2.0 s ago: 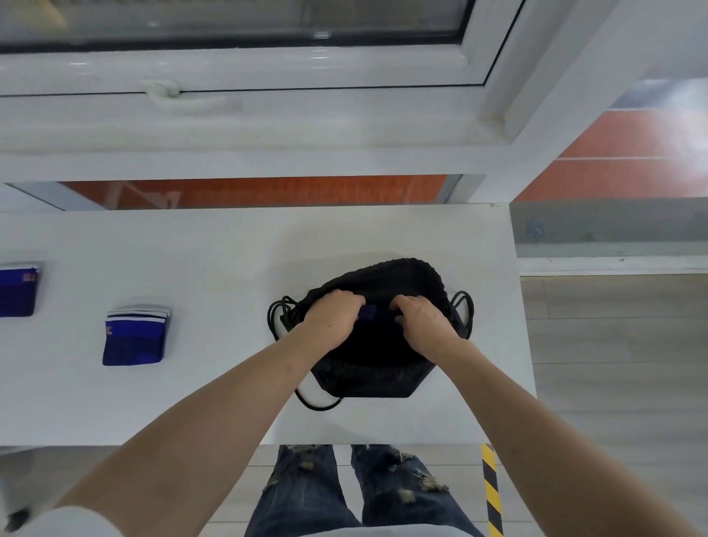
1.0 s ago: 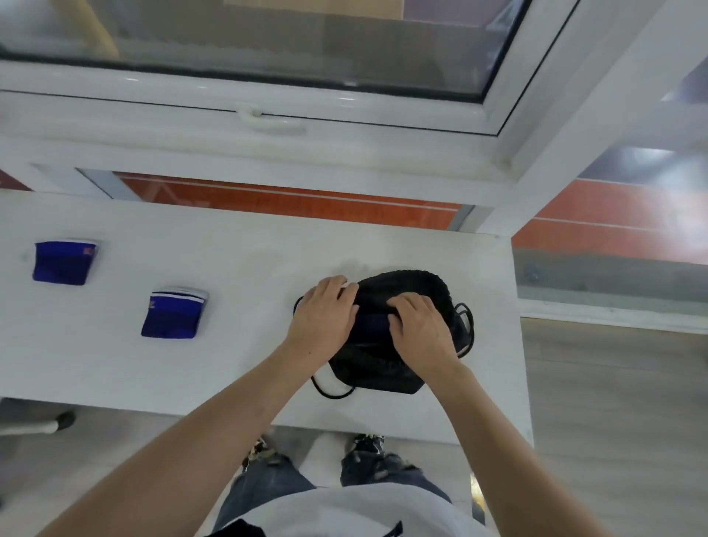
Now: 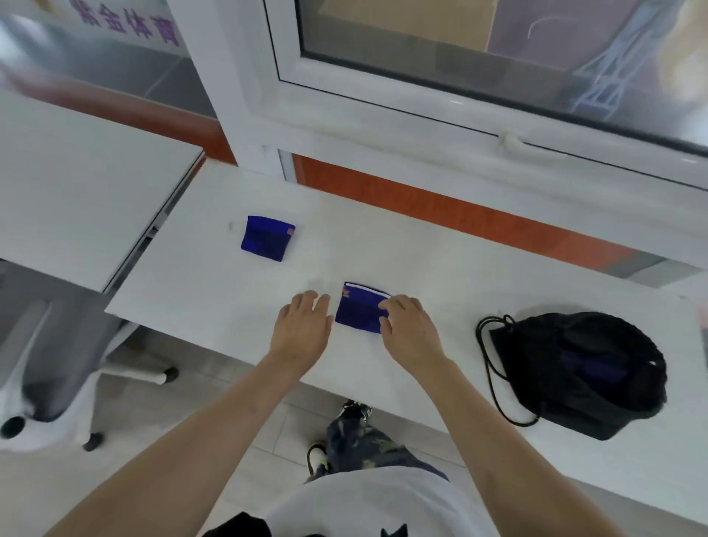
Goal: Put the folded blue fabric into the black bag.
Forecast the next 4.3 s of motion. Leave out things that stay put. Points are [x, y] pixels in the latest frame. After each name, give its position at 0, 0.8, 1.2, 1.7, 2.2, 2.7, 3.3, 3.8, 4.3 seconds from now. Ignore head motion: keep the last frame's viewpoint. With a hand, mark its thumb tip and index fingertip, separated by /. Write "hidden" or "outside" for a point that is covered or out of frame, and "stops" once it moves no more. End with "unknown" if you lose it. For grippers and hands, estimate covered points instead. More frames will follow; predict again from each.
folded blue fabric with white trim: [363, 308] [343, 302] [321, 297] [314, 297] [325, 296] [418, 344] [619, 412] [681, 372] [621, 350]
folded blue fabric with white trim: [268, 238] [268, 238] [275, 240] [276, 256] [284, 278] [380, 315] [573, 374] [632, 340] [586, 324]
left hand: [326, 318]/[322, 300] [289, 283]/[288, 271] [259, 244]/[269, 223] [270, 253]/[265, 232] [280, 264]/[277, 257] [369, 294]/[371, 295] [553, 354]/[554, 340] [610, 317]/[607, 310] [568, 321]/[562, 313]
right hand: [387, 318]/[383, 308] [349, 304]/[354, 279] [323, 294]/[339, 276] [314, 292]/[330, 276] [333, 289]/[340, 284] [437, 350]/[444, 339] [664, 442]/[666, 427] outside [662, 348]/[650, 339]

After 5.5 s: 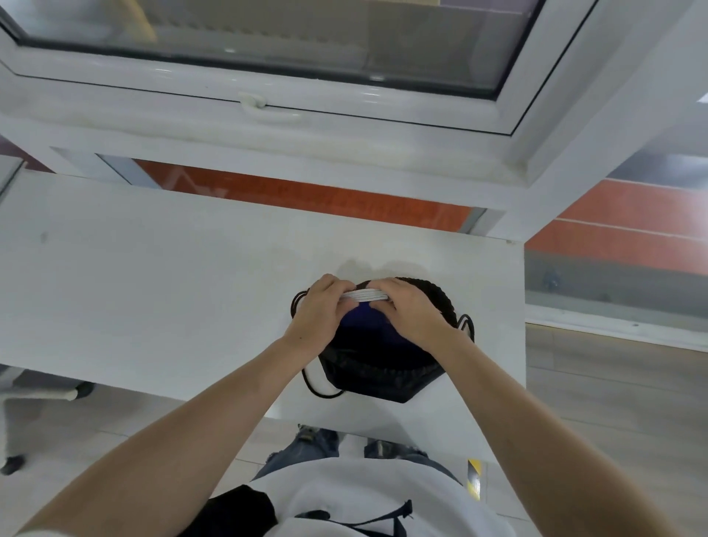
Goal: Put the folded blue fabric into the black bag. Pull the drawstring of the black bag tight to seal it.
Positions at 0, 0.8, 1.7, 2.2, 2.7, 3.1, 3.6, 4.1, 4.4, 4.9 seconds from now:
black drawstring bag: [382, 352] [377, 343] [383, 345] [387, 311] [383, 310] [378, 315] [376, 314] [370, 319] [372, 313] [372, 313]
folded blue fabric with white trim: [372, 312] [416, 318] [409, 318] [406, 299] hidden hidden hidden hidden hidden hidden
left hand: [351, 296]/[353, 287] [323, 284]/[329, 287] [321, 291]/[319, 302] [296, 242]/[296, 256] [278, 240]/[289, 246] [259, 249]/[262, 268] [286, 253]/[288, 266] [290, 263]/[287, 286] [290, 242]/[285, 269] [212, 228]/[216, 251]
right hand: [374, 300]/[368, 288] [383, 317]/[378, 305] [441, 321]/[450, 327] [496, 271]/[502, 293] [528, 277]/[529, 285] [536, 286]/[532, 303] [470, 299]/[474, 307] [456, 318]/[463, 321] [471, 283]/[474, 308] [549, 284]/[535, 305]

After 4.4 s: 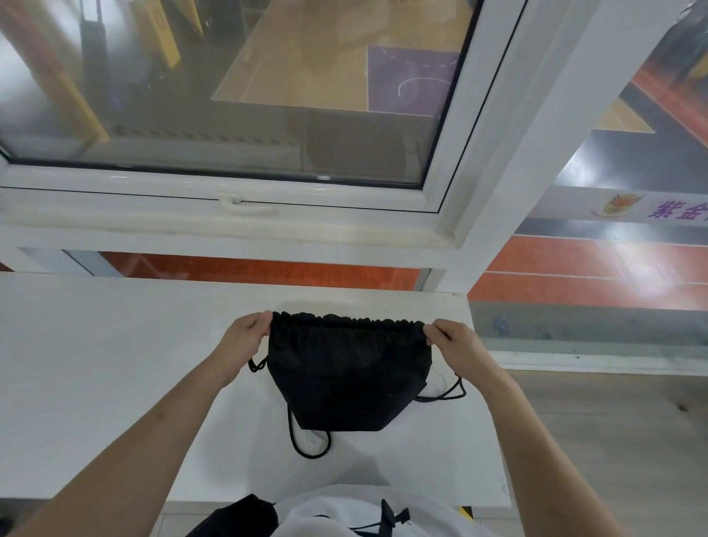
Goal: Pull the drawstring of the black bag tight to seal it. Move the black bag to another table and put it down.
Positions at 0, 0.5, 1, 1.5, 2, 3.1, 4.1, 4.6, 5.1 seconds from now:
black drawstring bag: [348, 370] [348, 370] [347, 370] [332, 374] [336, 378] hidden hidden hidden hidden
left hand: [271, 312]/[268, 337] [196, 307]/[200, 328] [253, 343]/[251, 367] [274, 335]/[275, 328] [249, 346]/[243, 336] unknown
right hand: [427, 329]/[434, 349] [487, 322]/[480, 341] [441, 346]/[442, 361] [315, 331]/[325, 294] [317, 337]/[321, 311] unknown

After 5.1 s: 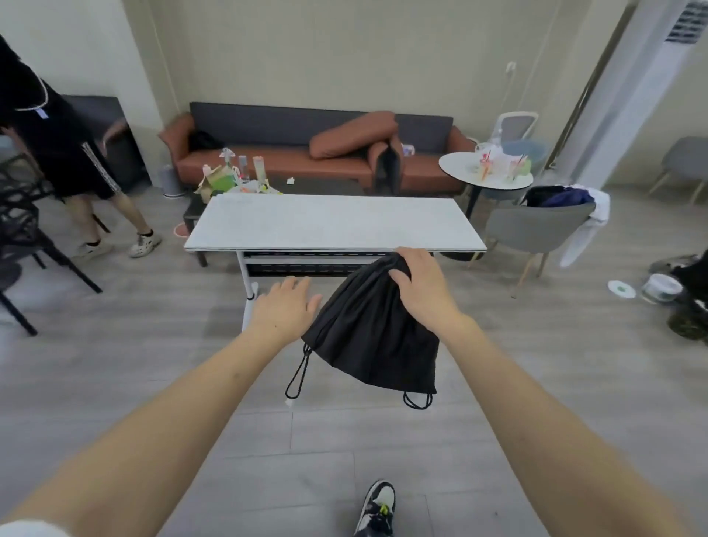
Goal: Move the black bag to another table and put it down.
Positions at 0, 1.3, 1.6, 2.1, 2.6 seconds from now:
black drawstring bag: [374, 330] [373, 149] [362, 175] [362, 189] [361, 185]
left hand: [316, 295]/[307, 284] [345, 144]/[340, 142] [342, 156]/[336, 155] [343, 165]/[337, 165] [344, 159]/[338, 158]
right hand: [394, 270]/[395, 254] [380, 121]/[378, 115] [369, 156]/[367, 153] [365, 173]/[363, 170] [368, 170]/[368, 164]

